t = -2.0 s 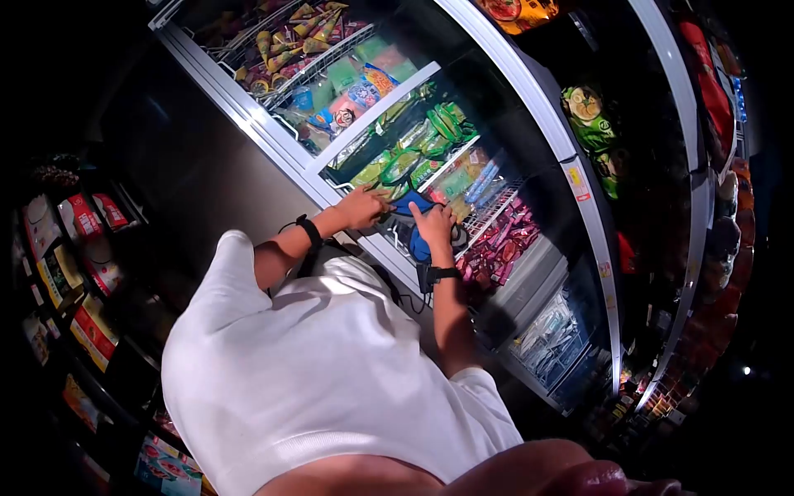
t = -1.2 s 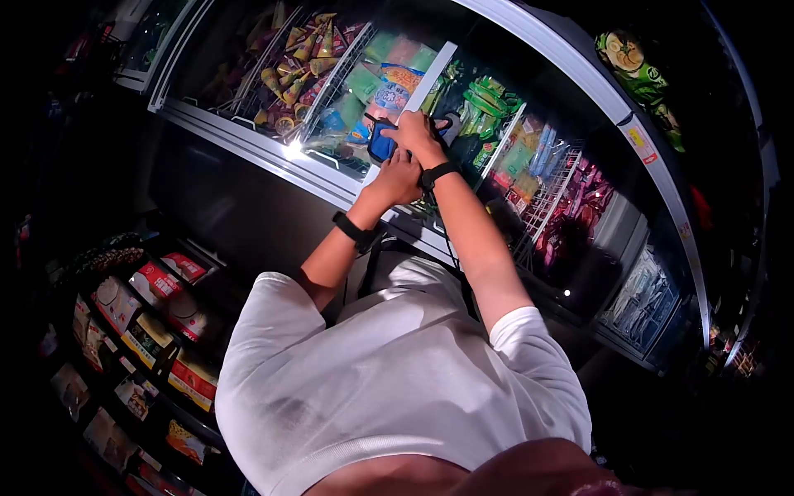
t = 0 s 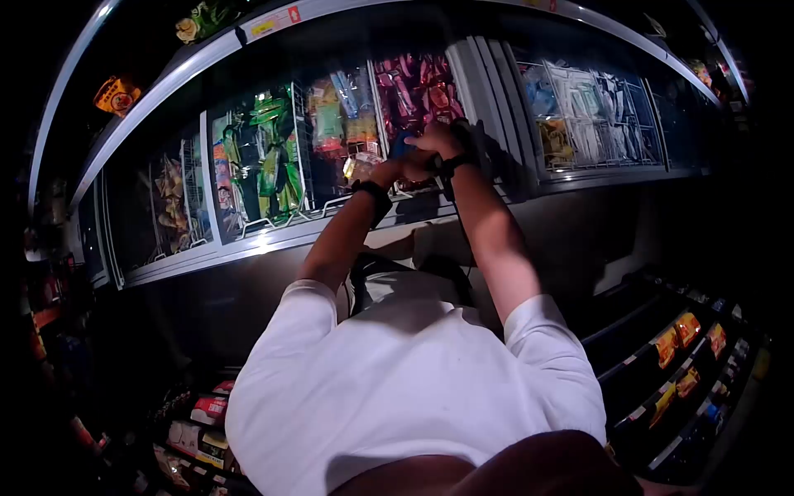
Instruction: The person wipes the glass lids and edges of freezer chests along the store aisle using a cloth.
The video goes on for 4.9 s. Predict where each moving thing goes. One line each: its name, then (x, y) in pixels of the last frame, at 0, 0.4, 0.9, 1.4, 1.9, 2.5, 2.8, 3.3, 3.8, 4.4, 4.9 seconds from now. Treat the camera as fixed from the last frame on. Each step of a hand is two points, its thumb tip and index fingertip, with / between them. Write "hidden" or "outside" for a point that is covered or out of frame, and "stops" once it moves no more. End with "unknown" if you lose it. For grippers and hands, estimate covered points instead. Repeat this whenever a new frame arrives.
blue and gray cleaning cloth: (417, 154) (428, 173) (296, 193) (293, 197) (434, 162) (297, 119) (228, 139) (255, 170) (311, 163) (293, 180) (287, 186)
left hand: (434, 178)/(443, 157) (414, 189)/(417, 177) (267, 187)/(267, 186) (283, 192)/(262, 182) (437, 186)/(422, 138) (302, 151)/(291, 117) (239, 154)/(227, 137) (264, 164)/(266, 166) (310, 146)/(303, 154) (320, 148)/(309, 148) (263, 225)/(279, 199)
right hand: (405, 144)/(425, 137) (410, 147)/(429, 164) (264, 166)/(291, 178) (273, 180)/(292, 182) (424, 145)/(427, 160) (279, 126)/(300, 132) (218, 147)/(235, 138) (237, 151)/(252, 151) (305, 135)/(308, 136) (281, 191)/(292, 188) (302, 178)/(315, 153)

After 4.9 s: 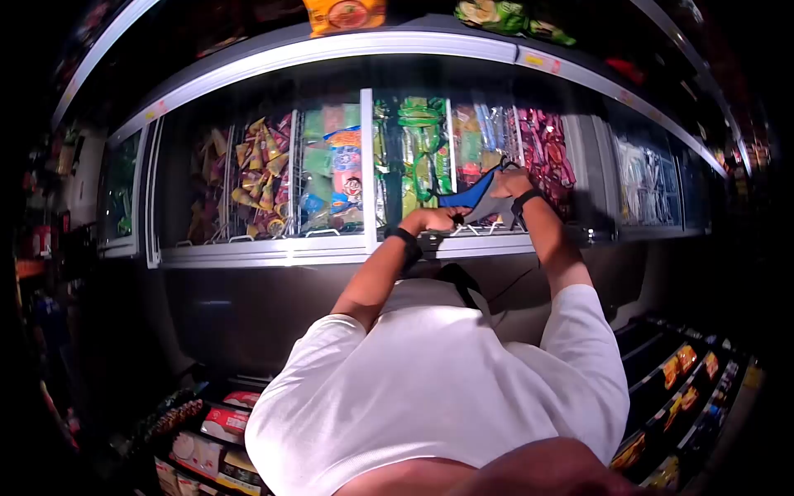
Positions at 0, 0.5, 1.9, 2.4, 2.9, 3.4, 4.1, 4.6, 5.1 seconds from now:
blue and gray cleaning cloth: (478, 198) (457, 170) (411, 204) (277, 231) (263, 229) (232, 238) (180, 244) (290, 204) (309, 208)
left hand: (456, 229)/(471, 209) (453, 222)/(452, 196) (421, 230)/(409, 203) (298, 245)/(270, 234) (267, 246)/(248, 223) (230, 254)/(223, 246) (185, 259)/(178, 258) (286, 225)/(279, 196) (293, 227)/(289, 198)
right hand: (490, 195)/(499, 176) (459, 164)/(459, 147) (422, 238)/(425, 220) (303, 249)/(286, 228) (282, 270)/(287, 235) (234, 272)/(243, 247) (195, 269)/(190, 245) (289, 228)/(297, 219) (298, 235)/(309, 233)

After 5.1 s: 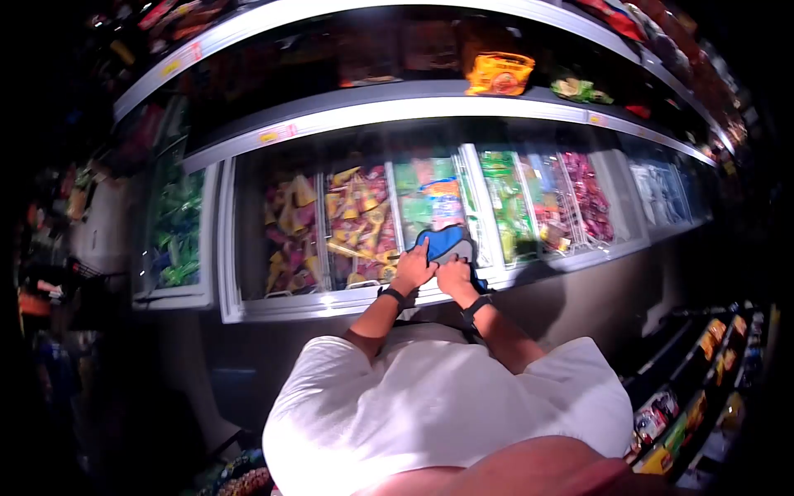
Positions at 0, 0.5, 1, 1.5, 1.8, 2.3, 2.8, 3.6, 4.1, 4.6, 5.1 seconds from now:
blue and gray cleaning cloth: (447, 247) (336, 289) (531, 269) (539, 272) (585, 260) (637, 236) (633, 240) (657, 236) (674, 225) (681, 222) (680, 221)
left hand: (432, 265)/(424, 239) (327, 299)/(309, 281) (527, 287)/(532, 267) (532, 296)/(537, 264) (579, 284)/(586, 249) (635, 254)/(640, 231) (626, 258)/(629, 241) (648, 249)/(649, 236) (670, 242)/(668, 239) (678, 236)/(675, 235) (678, 236)/(675, 232)
right hand: (437, 273)/(444, 270) (365, 305)/(356, 303) (544, 282)/(542, 279) (560, 291)/(562, 288) (600, 278)/(600, 276) (640, 262)/(645, 251) (639, 253)/(640, 242) (668, 248)/(668, 239) (681, 240)/(681, 228) (688, 234)/(687, 226) (689, 231)/(688, 223)

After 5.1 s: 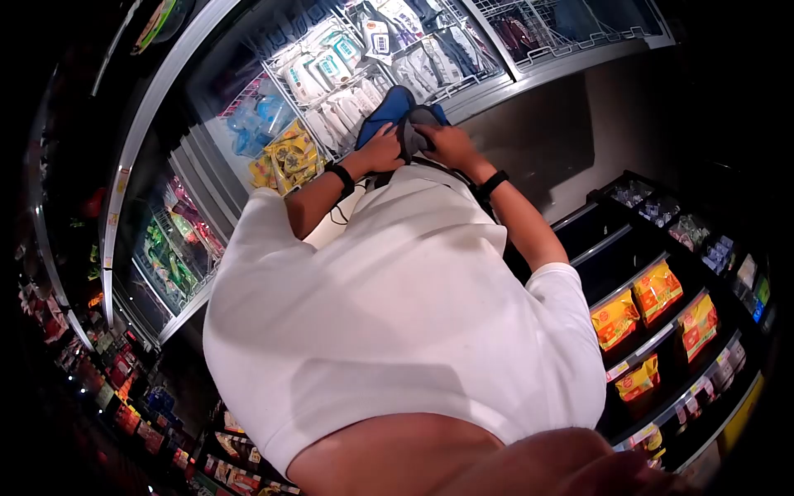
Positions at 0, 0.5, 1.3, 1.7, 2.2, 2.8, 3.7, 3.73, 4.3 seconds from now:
blue and gray cleaning cloth: (401, 120) (544, 63) (614, 38) (649, 33) (662, 23) (661, 27) hidden hidden hidden
left hand: (402, 162)/(404, 144) (544, 92)/(541, 78) (618, 63)/(620, 44) (649, 50)/(650, 39) (669, 52)/(667, 30) (666, 53)/(658, 29) outside unknown
right hand: (427, 146)/(416, 127) (566, 90)/(562, 68) (631, 62)/(629, 44) (662, 56)/(661, 41) (676, 45)/(673, 29) (677, 41)/(670, 29) unknown

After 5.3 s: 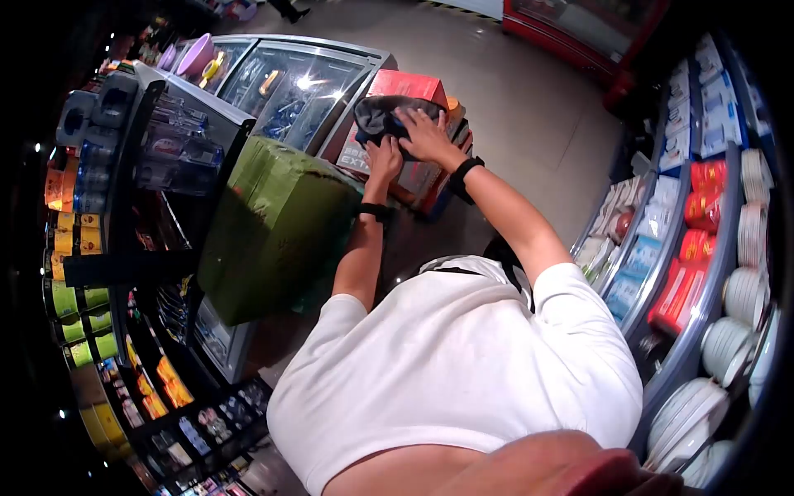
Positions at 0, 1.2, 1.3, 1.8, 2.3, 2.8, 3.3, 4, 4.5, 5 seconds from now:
blue and gray cleaning cloth: (391, 122) (397, 79) (395, 77) (398, 73) (347, 36) (349, 60) (295, 50) (276, 44) (259, 47) (281, 49)
left hand: (394, 136)/(388, 133) (381, 72)/(372, 79) (379, 73)/(369, 79) (372, 68)/(365, 74) outside outside outside (279, 35)/(263, 42) (271, 33)/(260, 45) (297, 38)/(285, 49)
right hand: (406, 140)/(400, 113) (403, 81)/(402, 78) (401, 78)/(395, 79) (399, 74)/(397, 75) (351, 29)/(345, 34) (347, 46)/(340, 56) (300, 41)/(293, 46) (281, 45)/(276, 50) (264, 41)/(254, 47) (289, 45)/(274, 50)

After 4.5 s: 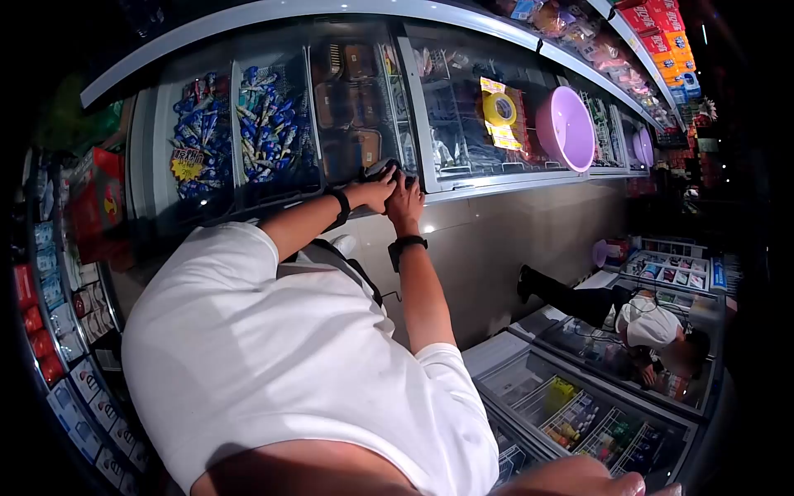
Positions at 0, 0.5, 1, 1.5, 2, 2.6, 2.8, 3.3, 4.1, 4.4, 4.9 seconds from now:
blue and gray cleaning cloth: (387, 177) (318, 194) (215, 226) (172, 252) (180, 237) (153, 251) (165, 251) (165, 247) (229, 223) (261, 221) (283, 205)
left hand: (384, 212)/(394, 183) (303, 229)/(319, 200) (213, 251)/(217, 225) (164, 268)/(167, 247) (170, 246)/(181, 221) (150, 266)/(156, 243) (169, 261)/(175, 240) (165, 255)/(173, 240) (234, 233)/(232, 202) (259, 235)/(254, 197) (276, 216)/(275, 191)
right hand: (391, 193)/(402, 171) (310, 210)/(327, 186) (213, 230)/(220, 222) (169, 259)/(169, 242) (179, 252)/(178, 231) (149, 267)/(148, 256) (154, 263)/(154, 248) (157, 274)/(151, 249) (223, 235)/(218, 223) (252, 244)/(256, 218) (280, 223)/(285, 204)

